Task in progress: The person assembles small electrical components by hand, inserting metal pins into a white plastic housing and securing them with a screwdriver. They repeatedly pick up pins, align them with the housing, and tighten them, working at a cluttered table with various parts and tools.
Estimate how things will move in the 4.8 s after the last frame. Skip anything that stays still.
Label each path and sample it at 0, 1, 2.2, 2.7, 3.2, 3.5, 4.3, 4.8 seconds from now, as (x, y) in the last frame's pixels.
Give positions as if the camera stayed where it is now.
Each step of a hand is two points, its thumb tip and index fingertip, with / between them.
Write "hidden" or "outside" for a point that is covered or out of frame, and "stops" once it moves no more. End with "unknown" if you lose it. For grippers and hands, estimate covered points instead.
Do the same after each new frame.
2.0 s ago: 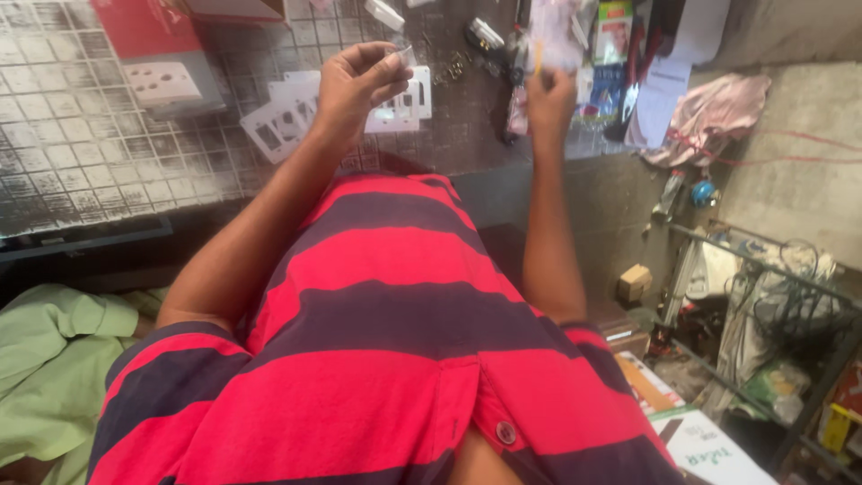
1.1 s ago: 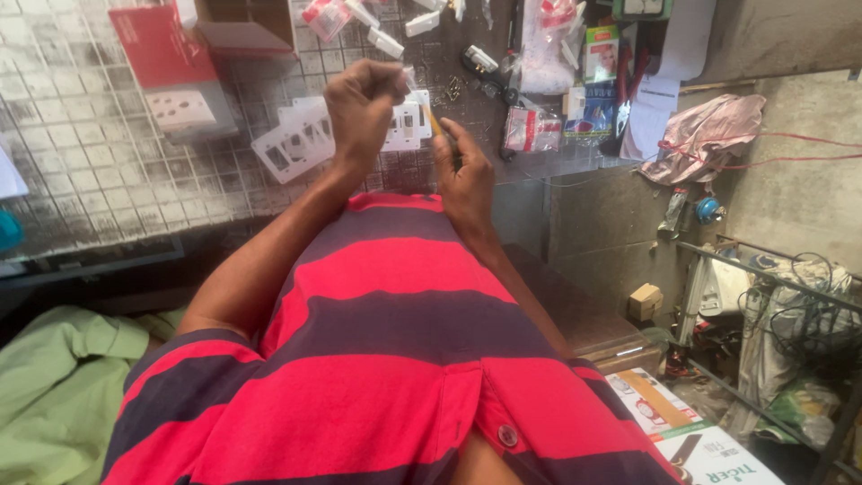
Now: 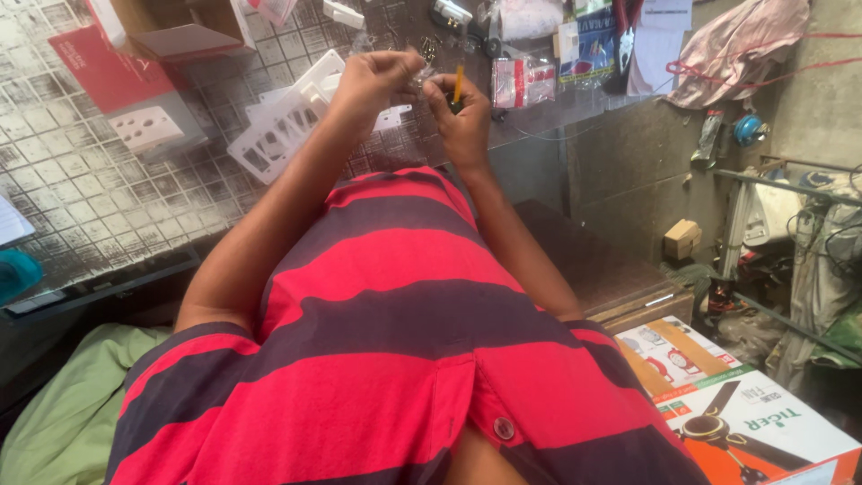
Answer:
green and yellow screwdriver: (458, 85) (459, 96) (500, 13) (502, 5) stops
left hand: (404, 55)/(412, 67) (431, 81)/(426, 77) (424, 71)/(428, 77) (414, 91)/(412, 79) (407, 79)/(407, 71) (417, 68)/(421, 63) (430, 61)/(439, 33) (422, 56)/(422, 54)
right hand: (424, 87)/(424, 87) (441, 81)/(422, 78) (484, 38)/(486, 36) (416, 90)/(409, 81) (416, 87)/(413, 83) (412, 87)/(414, 89) (431, 73)/(438, 73) (426, 66)/(431, 64)

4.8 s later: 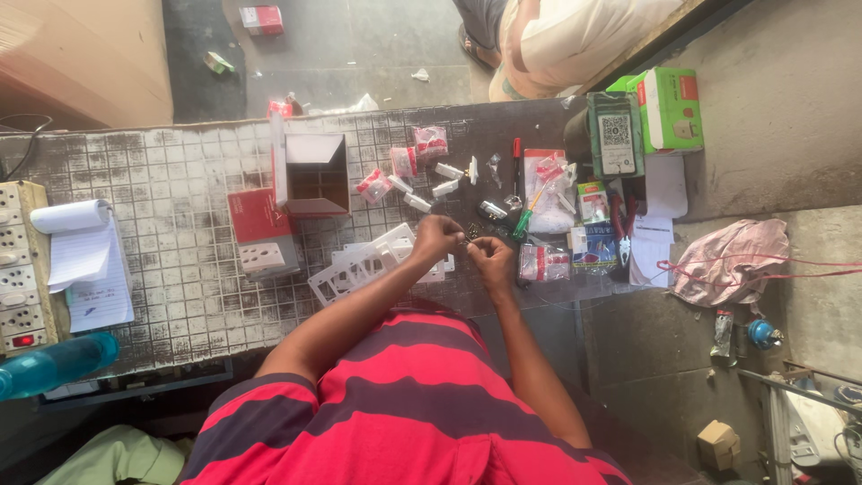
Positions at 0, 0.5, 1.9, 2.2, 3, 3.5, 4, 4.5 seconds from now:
small clear plastic screw packet: (465, 241) (470, 241) (457, 250) (453, 256) (446, 260) (455, 250) (465, 242) (437, 212)
left hand: (464, 234)/(463, 232) (471, 251)/(472, 243) (461, 242)/(456, 240) (453, 248)/(449, 245) (417, 210)/(449, 211) (456, 250)/(456, 237) (471, 245)/(469, 230) (443, 204)/(444, 199)
right hand: (466, 241)/(470, 240) (473, 229)/(464, 225) (464, 251)/(459, 251) (457, 255)/(454, 255) (450, 254)/(451, 256) (455, 248)/(458, 247) (464, 243)/(463, 242) (470, 244)/(472, 243)

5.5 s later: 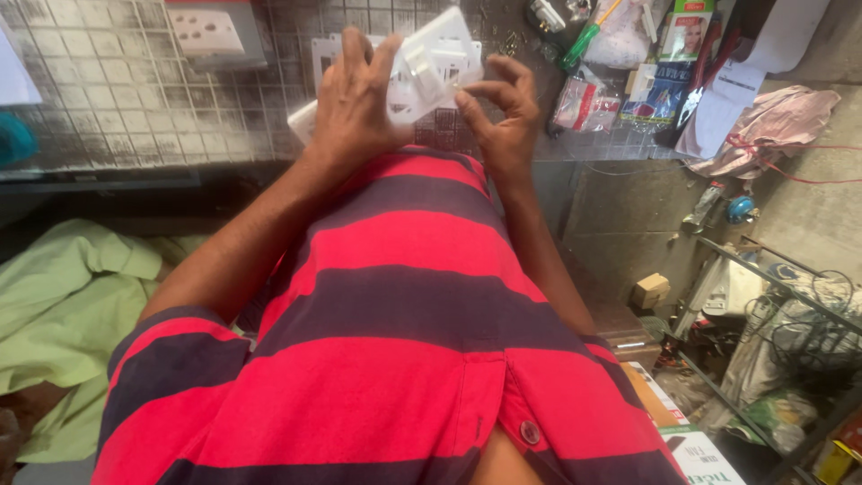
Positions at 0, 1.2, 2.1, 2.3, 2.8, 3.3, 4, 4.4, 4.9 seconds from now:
white plastic switch plate with one switch: (388, 84) (399, 67) (374, 87) (386, 94) (392, 106) (392, 101) (407, 99) (409, 105) (409, 106)
left hand: (413, 126)/(394, 43) (421, 89)/(387, 32) (357, 16)/(388, 77) (377, 22)/(409, 87) (388, 27)/(419, 81) (385, 25)/(413, 81) (410, 11)/(428, 68) (412, 14)/(434, 73) (413, 19)/(436, 72)
right hand: (460, 99)/(467, 92) (420, 86)/(433, 46) (479, 29)/(483, 30) (427, 71)/(429, 60) (431, 64)/(426, 55) (432, 60)/(428, 43) (436, 47)/(447, 32) (437, 49)/(446, 36) (439, 51)/(451, 41)

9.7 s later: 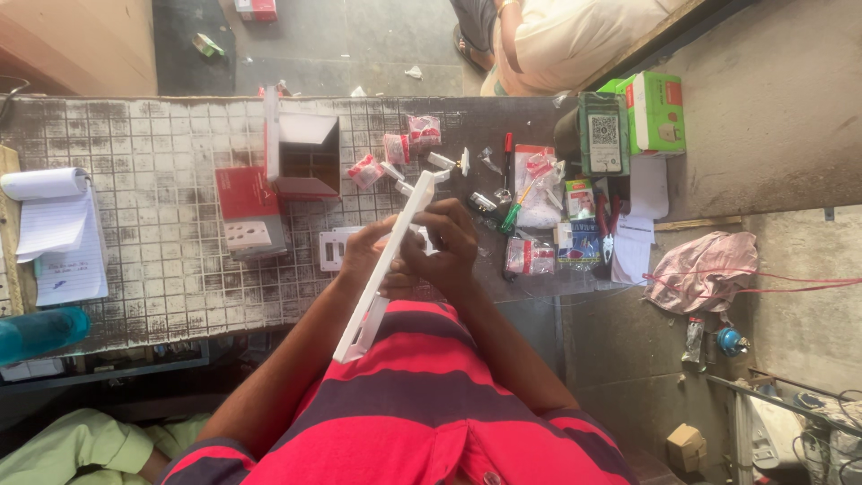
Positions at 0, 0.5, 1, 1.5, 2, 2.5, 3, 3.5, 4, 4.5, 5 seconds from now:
white plastic switch plate with one switch: (385, 265) (384, 267) (385, 265) (343, 227) (380, 278) (387, 285) (384, 289) (386, 291) (377, 294) (377, 298) (386, 281)
left hand: (388, 215)/(409, 243) (388, 216)/(410, 243) (387, 213)/(405, 246) (357, 214)/(344, 204) (395, 260)/(388, 243) (404, 269)/(409, 248) (413, 274)/(416, 245) (396, 281)/(409, 253) (390, 281)/(397, 261) (384, 285)/(393, 267) (372, 273)/(389, 259)
right hand: (403, 229)/(412, 221) (403, 229)/(413, 223) (403, 228)/(411, 222) (460, 215)/(462, 204) (465, 225)/(464, 213) (477, 211)/(475, 215) (420, 263)/(424, 265) (401, 279)/(445, 226) (426, 267)/(427, 256) (448, 213)/(453, 212) (426, 313)/(435, 304)

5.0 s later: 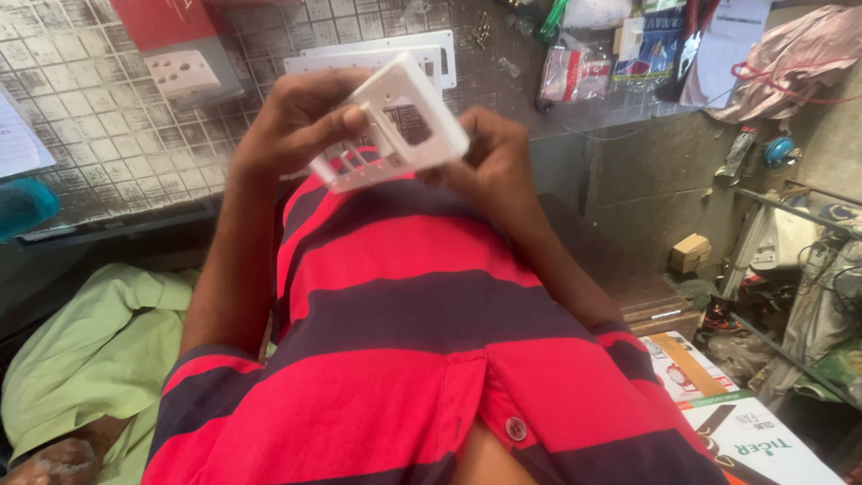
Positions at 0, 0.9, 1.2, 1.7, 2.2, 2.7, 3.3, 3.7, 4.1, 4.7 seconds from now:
white plastic switch plate with one switch: (384, 128) (378, 216) (382, 227) (395, 227) (402, 226) (398, 232) (399, 231) (392, 230) (389, 227) (381, 223)
left hand: (363, 121)/(384, 97) (355, 217)/(387, 220) (355, 232)/(392, 208) (365, 234)/(391, 211) (374, 236)/(396, 211) (372, 241)/(395, 217) (370, 240)/(391, 220) (371, 239)/(388, 220) (366, 235)/(380, 217) (359, 230)/(381, 209)
right hand: (437, 165)/(448, 153) (425, 219)/(431, 207) (416, 219)/(413, 207) (416, 206)/(414, 196) (424, 204)/(418, 195) (434, 220)/(422, 206) (431, 213)/(422, 210) (426, 214)/(418, 211) (427, 215)/(409, 205) (445, 148)/(428, 150)

